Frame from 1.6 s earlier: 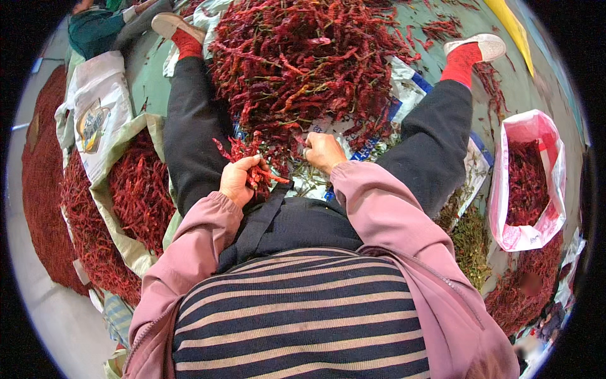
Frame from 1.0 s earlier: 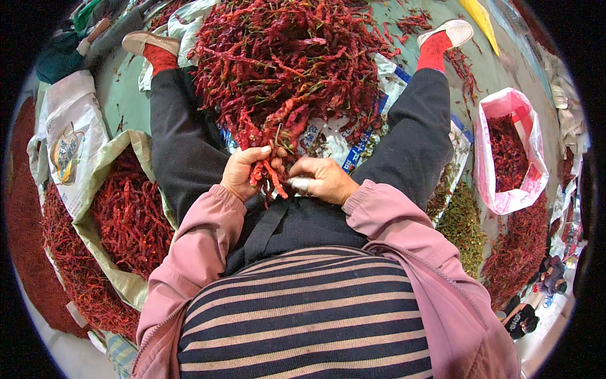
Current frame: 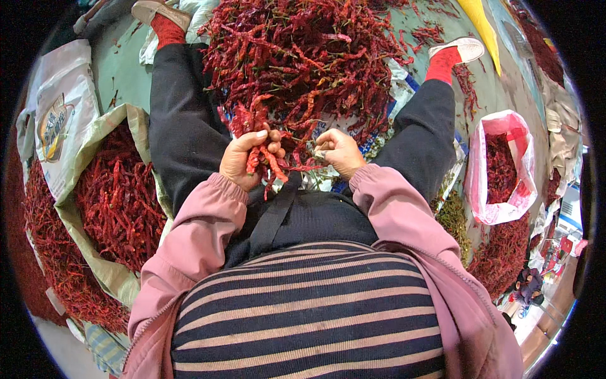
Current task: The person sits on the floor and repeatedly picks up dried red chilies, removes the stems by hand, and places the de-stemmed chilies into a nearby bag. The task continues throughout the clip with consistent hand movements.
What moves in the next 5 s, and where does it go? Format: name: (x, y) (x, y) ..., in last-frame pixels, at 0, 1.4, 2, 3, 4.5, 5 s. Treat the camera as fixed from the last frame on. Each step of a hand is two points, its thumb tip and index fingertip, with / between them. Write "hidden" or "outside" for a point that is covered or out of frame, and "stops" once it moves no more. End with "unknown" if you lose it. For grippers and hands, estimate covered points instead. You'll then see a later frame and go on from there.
bunch of dried red chilies: (259, 144) (96, 210) hidden hidden hidden hidden
bunch of dried red chilies: hidden hidden hidden (290, 146) hidden (268, 149)
left hand: (268, 133)/(275, 130) (106, 216)/(87, 206) (125, 207)/(110, 198) (281, 135)/(289, 134) (303, 174)/(300, 171) (277, 149)/(279, 149)
right hand: (318, 150)/(319, 141) (309, 155)/(316, 146) (305, 155)/(302, 144) (307, 165)/(307, 164) (315, 164)/(309, 153) (304, 148)/(301, 142)

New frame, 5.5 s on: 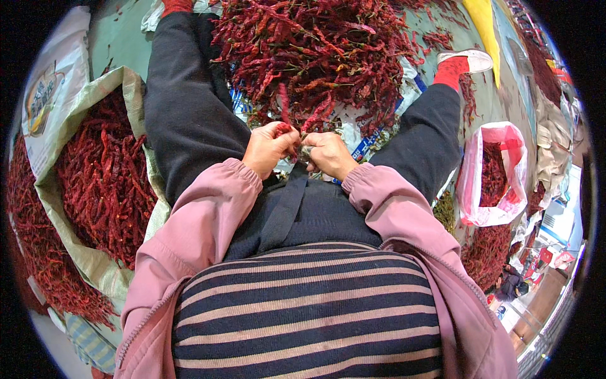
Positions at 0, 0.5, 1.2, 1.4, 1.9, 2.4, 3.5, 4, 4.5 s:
bunch of dried red chilies: (284, 128) (276, 128) (277, 127) (288, 131) (280, 127) (281, 126) (286, 125) (303, 123) (273, 120)
left hand: (298, 134)/(298, 134) (286, 127)/(285, 130) (289, 137)/(291, 133) (301, 140)/(299, 134) (292, 131)/(291, 127) (293, 135)/(293, 132) (295, 133)/(300, 136) (311, 134)/(313, 135) (290, 133)/(284, 130)
right hand: (315, 153)/(302, 149) (338, 156)/(336, 149) (324, 154)/(326, 148) (310, 159)/(307, 153) (313, 158)/(303, 154) (311, 158)/(303, 157) (329, 154)/(323, 155) (333, 148)/(331, 145) (335, 115)/(333, 112)

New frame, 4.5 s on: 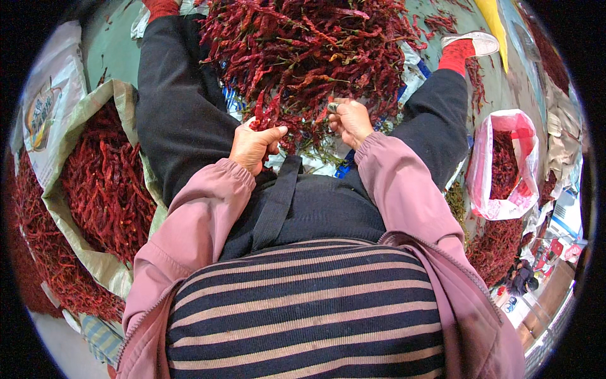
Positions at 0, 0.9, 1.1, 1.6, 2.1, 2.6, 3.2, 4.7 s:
bunch of dried red chilies: (265, 117) (308, 113) (359, 140) (294, 120) (254, 136) (256, 129) (257, 121) (284, 125)
single dried red chili: hidden hidden (358, 133) (520, 163) hidden hidden hidden hidden
left hand: (283, 129)/(277, 126) (322, 132)/(319, 130) (369, 161)/(370, 150) (304, 139)/(300, 138) (264, 130)/(263, 132) (272, 129)/(273, 131) (268, 117)/(271, 111) (294, 142)/(295, 134)
right hand: (332, 106)/(330, 103) (331, 142)/(323, 132) (345, 139)/(342, 131) (513, 180)/(511, 174) (351, 145)/(346, 133) (303, 130)/(304, 121) (294, 132)/(291, 123) (318, 124)/(317, 119)

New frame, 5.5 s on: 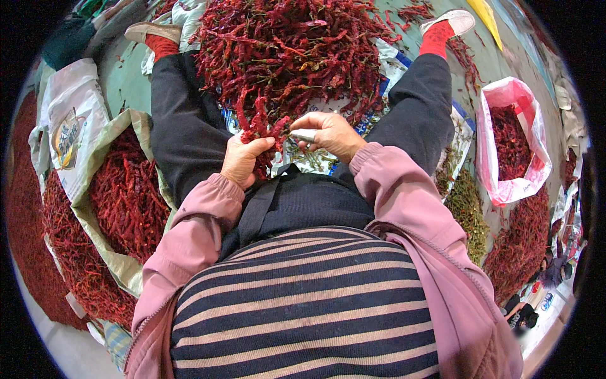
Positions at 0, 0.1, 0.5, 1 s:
right hand: (297, 134)/(292, 132) (293, 137)/(289, 135) (294, 147)/(288, 143) (298, 147)/(293, 146)

